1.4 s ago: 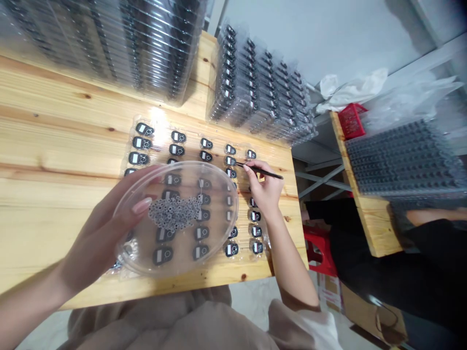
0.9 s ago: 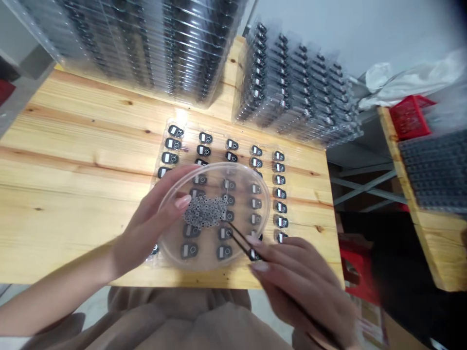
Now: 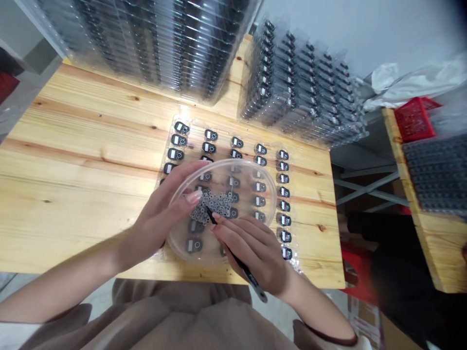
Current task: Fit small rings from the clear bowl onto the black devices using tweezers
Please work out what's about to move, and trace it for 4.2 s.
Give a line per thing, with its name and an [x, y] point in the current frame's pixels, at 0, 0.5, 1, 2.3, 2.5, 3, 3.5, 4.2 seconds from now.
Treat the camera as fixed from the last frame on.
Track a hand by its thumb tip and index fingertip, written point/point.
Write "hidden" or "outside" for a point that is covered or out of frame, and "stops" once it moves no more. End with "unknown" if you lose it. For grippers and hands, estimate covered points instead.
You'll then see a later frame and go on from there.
clear plastic bowl of small rings: [221, 212] [222, 211] [221, 210] [217, 210] [214, 211] [201, 209] [201, 210] [220, 209]
black tweezers: [235, 254] [238, 259] [241, 250] [402, 208] [348, 173] [305, 173] [304, 173] [283, 284]
left hand: [200, 189]/[210, 165] [202, 188]/[209, 164] [201, 190]/[209, 163] [198, 186]/[204, 164] [199, 185]/[201, 163] [179, 181]/[187, 164] [179, 182]/[186, 165] [194, 185]/[204, 163]
right hand: [221, 237]/[211, 230] [225, 240]/[213, 232] [221, 230]/[215, 225] [339, 187]/[364, 185] [326, 165]/[333, 163] [292, 168]/[293, 166] [291, 169]/[291, 167] [272, 268]/[259, 266]

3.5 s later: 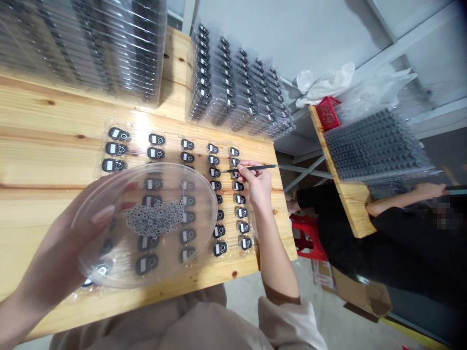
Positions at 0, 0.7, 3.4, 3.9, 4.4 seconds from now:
black tweezers: [250, 168] [220, 286] [249, 193] [249, 194] [246, 284]
right hand: [238, 166]/[240, 164] [212, 272]/[198, 274] [234, 189]/[233, 188] [234, 189]/[232, 188] [211, 275]/[199, 277]

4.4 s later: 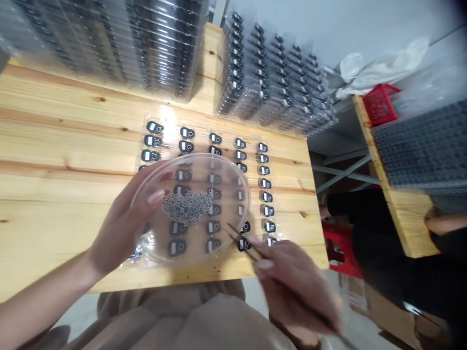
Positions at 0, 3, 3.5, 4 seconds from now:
black tweezers: [281, 280] [273, 217] [273, 219] hidden
right hand: [242, 266]/[231, 265] [260, 210]/[257, 206] [259, 210]/[255, 206] unknown

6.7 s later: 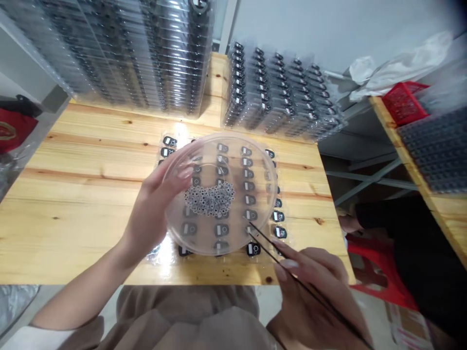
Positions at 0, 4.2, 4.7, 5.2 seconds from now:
clear plastic bowl of small rings: [220, 193] [192, 182] hidden hidden
black tweezers: [303, 279] [296, 293] [284, 278] [287, 281]
left hand: [196, 164]/[201, 142] [171, 176]/[173, 145] unknown
right hand: [269, 260]/[273, 254] [280, 270]/[280, 274] [271, 262]/[270, 260] [271, 263]/[272, 261]

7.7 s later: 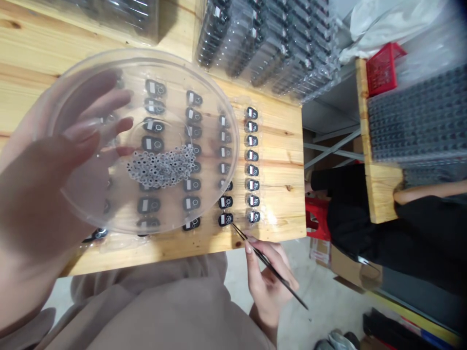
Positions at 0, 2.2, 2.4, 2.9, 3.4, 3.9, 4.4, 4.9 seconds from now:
clear plastic bowl of small rings: hidden [165, 163] [165, 167] [163, 166] [130, 136] [140, 140] [143, 141] [161, 158]
black tweezers: [268, 264] [244, 259] [226, 240] [223, 226] [248, 281] [229, 275] [230, 274] [227, 263]
right hand: [247, 247]/[248, 245] [219, 234]/[223, 232] [203, 210]/[198, 206] [201, 202]/[198, 198] [240, 281]/[238, 286] [215, 257]/[207, 255] [215, 258]/[206, 261] unknown

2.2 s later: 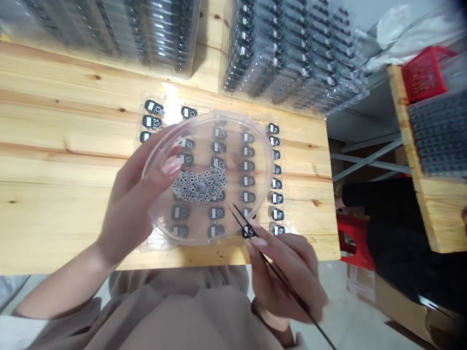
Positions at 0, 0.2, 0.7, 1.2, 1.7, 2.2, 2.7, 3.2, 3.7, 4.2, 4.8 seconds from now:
clear plastic bowl of small rings: [209, 178] [210, 182] [210, 181] [186, 158] [191, 160] [193, 161] [206, 174] [210, 180] [210, 180] [194, 158] [191, 153]
black tweezers: [276, 270] [258, 250] [253, 236] [279, 294] [257, 287] [257, 287] [256, 274] [255, 256] [274, 274] [266, 266] [260, 259]
left hand: [180, 161]/[181, 124] [178, 168]/[182, 129] [183, 171]/[186, 132] [160, 139]/[156, 102] [175, 152]/[166, 107] [175, 156]/[168, 110] [180, 163]/[181, 124] [187, 170]/[192, 130] [187, 169]/[190, 131] [171, 155]/[167, 110] [166, 150]/[161, 106]
right hand: [248, 244]/[254, 242] [233, 220]/[230, 216] [230, 212]/[229, 208] [271, 293]/[269, 298] [242, 268]/[234, 265] [241, 269]/[233, 270] unknown

